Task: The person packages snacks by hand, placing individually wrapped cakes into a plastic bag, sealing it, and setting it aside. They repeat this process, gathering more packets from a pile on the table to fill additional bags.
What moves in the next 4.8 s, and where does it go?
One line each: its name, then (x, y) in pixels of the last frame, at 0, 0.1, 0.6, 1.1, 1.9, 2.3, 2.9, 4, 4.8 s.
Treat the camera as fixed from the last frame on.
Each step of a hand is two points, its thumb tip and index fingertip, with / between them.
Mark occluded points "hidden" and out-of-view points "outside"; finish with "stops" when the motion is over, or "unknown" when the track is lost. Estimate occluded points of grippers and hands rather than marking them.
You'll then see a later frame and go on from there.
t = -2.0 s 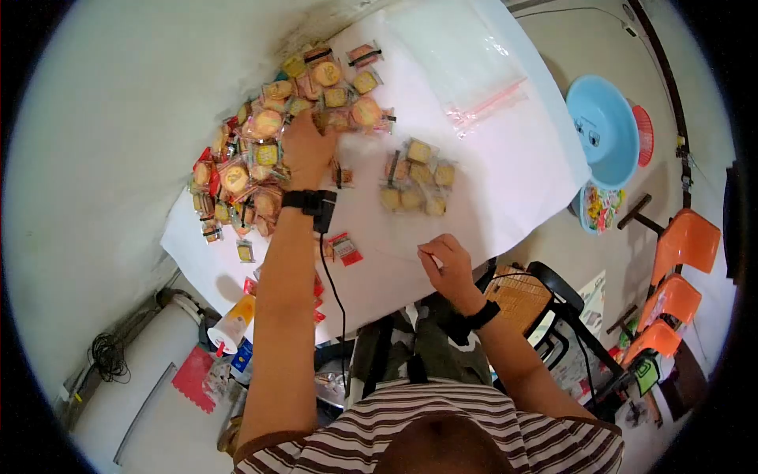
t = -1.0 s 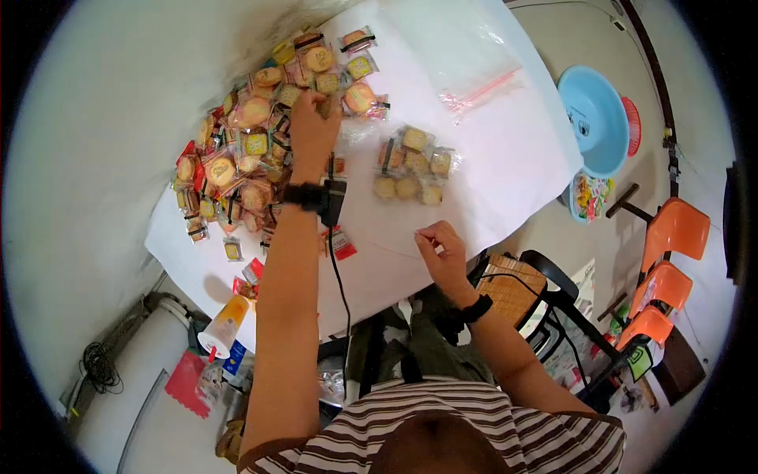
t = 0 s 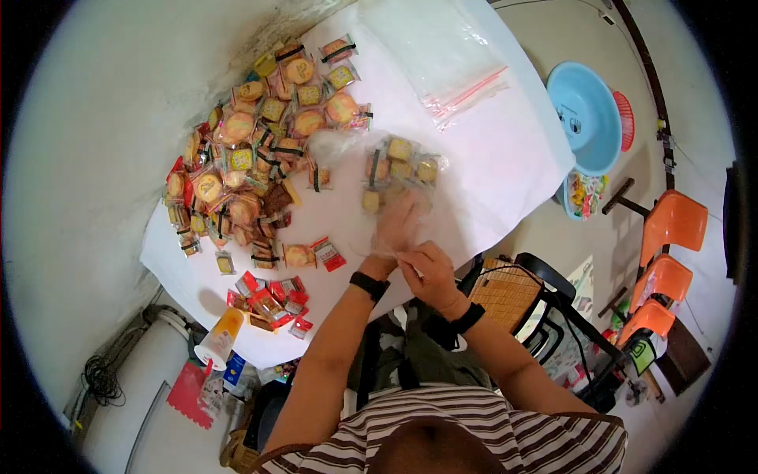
small wrapped square cake: (309, 94) (309, 94) (309, 94) (311, 130) (318, 207) (401, 242) (401, 190) hidden hidden
small wrapped square cake: (341, 77) (341, 77) (341, 77) (341, 77) (341, 77) (341, 77) (341, 77) (341, 77) (350, 275)
left hand: (420, 216)/(421, 198) (415, 219)/(421, 199) (372, 265)/(380, 245) (310, 103)/(309, 78) (323, 220)/(308, 194) (404, 251)/(394, 232) (411, 217)/(400, 197) (342, 88)/(332, 72) (362, 282)/(351, 253)

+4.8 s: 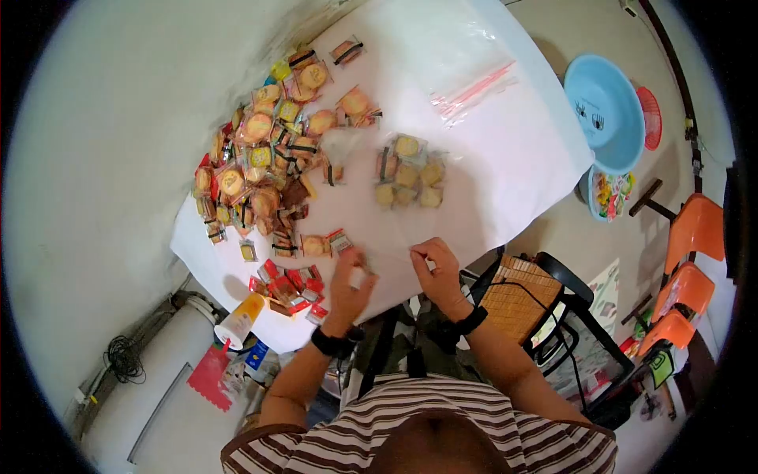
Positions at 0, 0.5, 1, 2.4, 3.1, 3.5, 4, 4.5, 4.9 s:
clear zip bag of small square cakes: (409, 192) (410, 190) (405, 197) (339, 444) (363, 453) outside outside outside outside
small wrapped square cake: (358, 264) (423, 211) (418, 211) hidden hidden hidden hidden hidden hidden
left hand: (368, 272)/(357, 243) (426, 221)/(411, 197) (353, 241)/(342, 231) (230, 418)/(233, 399) (246, 428)/(246, 416) (250, 470)/(243, 456) outside outside outside
right hand: (413, 252)/(415, 248) (413, 261)/(414, 257) (428, 250)/(437, 239) (509, 445)/(519, 445) (520, 459)/(506, 444) outside unknown

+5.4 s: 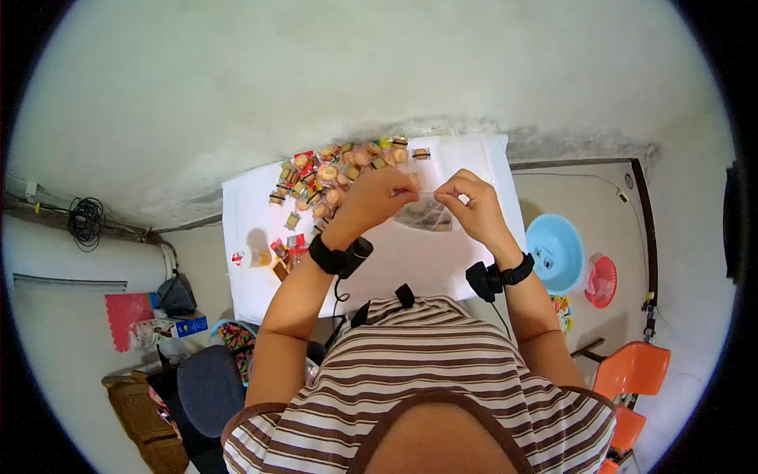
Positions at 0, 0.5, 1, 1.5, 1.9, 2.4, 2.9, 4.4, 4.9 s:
clear zip bag of small square cakes: (424, 210) (433, 197) (435, 200) (435, 207) (421, 240) (419, 242) (420, 232) (420, 238) (407, 236)
left hand: (414, 193)/(412, 187) (409, 203)/(405, 197) (412, 205)/(404, 201) (404, 226)/(403, 224) (391, 272)/(390, 272) (400, 249)/(404, 239) (415, 268)/(420, 251) (414, 275)/(424, 258) (409, 255)/(416, 239)
right hand: (441, 194)/(440, 193) (451, 198)/(452, 196) (456, 202)/(456, 199) (457, 236)/(458, 235) (438, 279)/(439, 277) (437, 255)/(438, 258) (437, 262)/(438, 256) (435, 254)/(436, 262) (436, 244)/(433, 251)

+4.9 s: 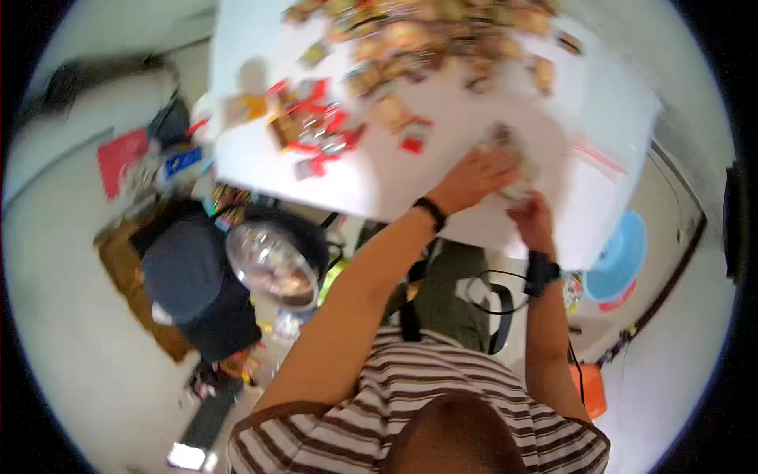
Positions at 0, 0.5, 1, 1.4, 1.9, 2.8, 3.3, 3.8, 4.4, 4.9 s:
clear zip bag of small square cakes: (507, 164) (301, 235) (284, 245) (279, 257) (256, 251) stops
clear zip bag for round cakes: (602, 124) (602, 124) (602, 124) (602, 124) (608, 129) (615, 103) (599, 96) (668, 120) (644, 99) (617, 116)
left hand: (490, 184)/(514, 170) (285, 247)/(290, 238) (265, 257)/(265, 257) (272, 265)/(263, 262) (300, 197)/(283, 182) (427, 173)/(438, 152) (430, 161)/(447, 142) (580, 172)/(586, 126) unknown
right hand: (533, 188)/(524, 195) (423, 187)/(421, 211) (379, 209)/(380, 230) (408, 213)/(409, 222) (592, 167)/(609, 156) (631, 147)/(631, 144) (604, 136)/(602, 135) unknown

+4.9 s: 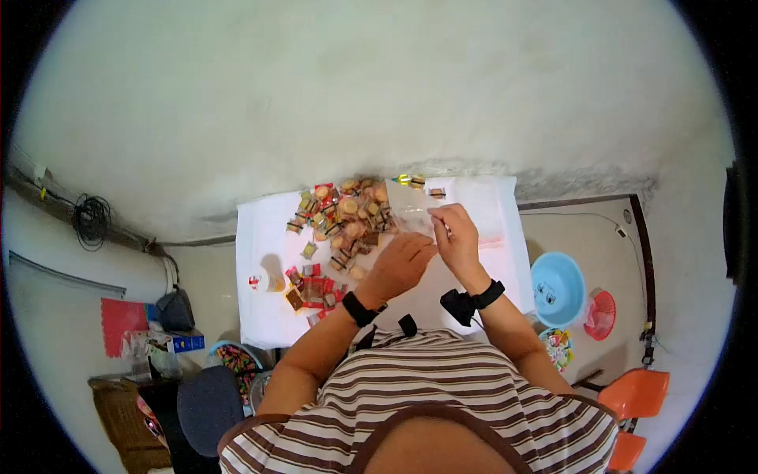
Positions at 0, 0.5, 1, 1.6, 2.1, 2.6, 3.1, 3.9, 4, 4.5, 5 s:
clear zip bag for round cakes: (412, 211) (418, 258) (424, 243) (434, 250) (437, 266) (434, 262) (438, 263) (438, 267) (439, 268) (428, 285) (423, 277)
small red snack packet: (375, 282) (375, 282) (375, 282) (375, 282) (375, 281) (341, 294) (343, 297) stops
wrapped round golden cake: (356, 273) (356, 273) (356, 273) (356, 273) (356, 273) (356, 273) (365, 272) (416, 277) (421, 279) (414, 288) (423, 279)
left hand: (418, 242)/(420, 232) (429, 293)/(436, 280) (428, 267)/(428, 237) (431, 281)/(431, 268) (388, 296)/(387, 282) (354, 303)/(356, 290) (365, 276)/(365, 265) (414, 279)/(413, 274) (417, 281)/(414, 274) (397, 294)/(393, 290) (399, 294)/(397, 291)
right hand: (441, 213)/(437, 206) (406, 281)/(399, 271) (425, 272)/(423, 269) (434, 276)/(434, 273) (427, 294)/(428, 291) (426, 291)/(425, 288) (425, 289)/(425, 284) (425, 294)/(426, 291) (428, 294)/(429, 292) (414, 316)/(417, 310) (409, 302)/(418, 287)

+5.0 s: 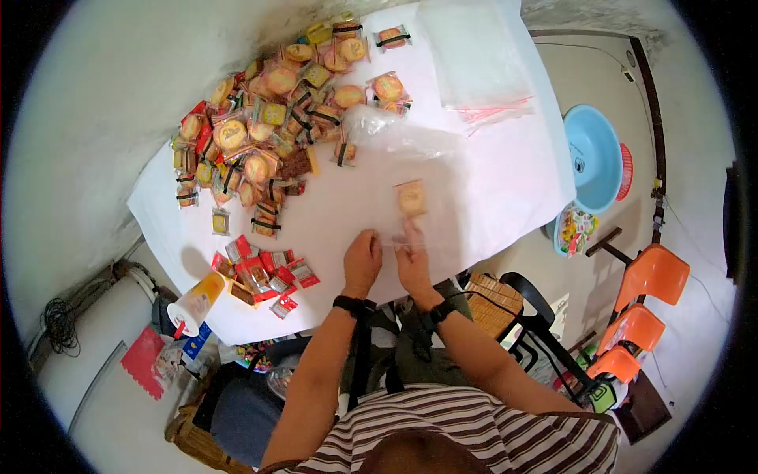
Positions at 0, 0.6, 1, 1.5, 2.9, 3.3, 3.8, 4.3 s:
clear zip bag for round cakes: (409, 190) (406, 215) (370, 208) (361, 209) (357, 220) (345, 223) (347, 222) (334, 217)
wrapped round golden cake: (410, 198) (381, 205) (333, 195) stops
wrapped round golden cake: (387, 88) (387, 88) (387, 88) (387, 88) (357, 227) (308, 218) stops
left hand: (378, 238)/(374, 232) (415, 272)/(409, 273) (397, 259)/(388, 263) (374, 249)/(366, 243) (387, 262)/(382, 253) (378, 264)/(375, 258) (369, 260)/(364, 256) (407, 229)/(375, 205)
right hand: (398, 244)/(406, 216) (423, 218)/(411, 205) (379, 198)/(360, 184) (418, 135)/(420, 121) (373, 225)/(372, 215) (337, 214)/(328, 205) (390, 190)/(388, 208) (363, 54)/(375, 48)

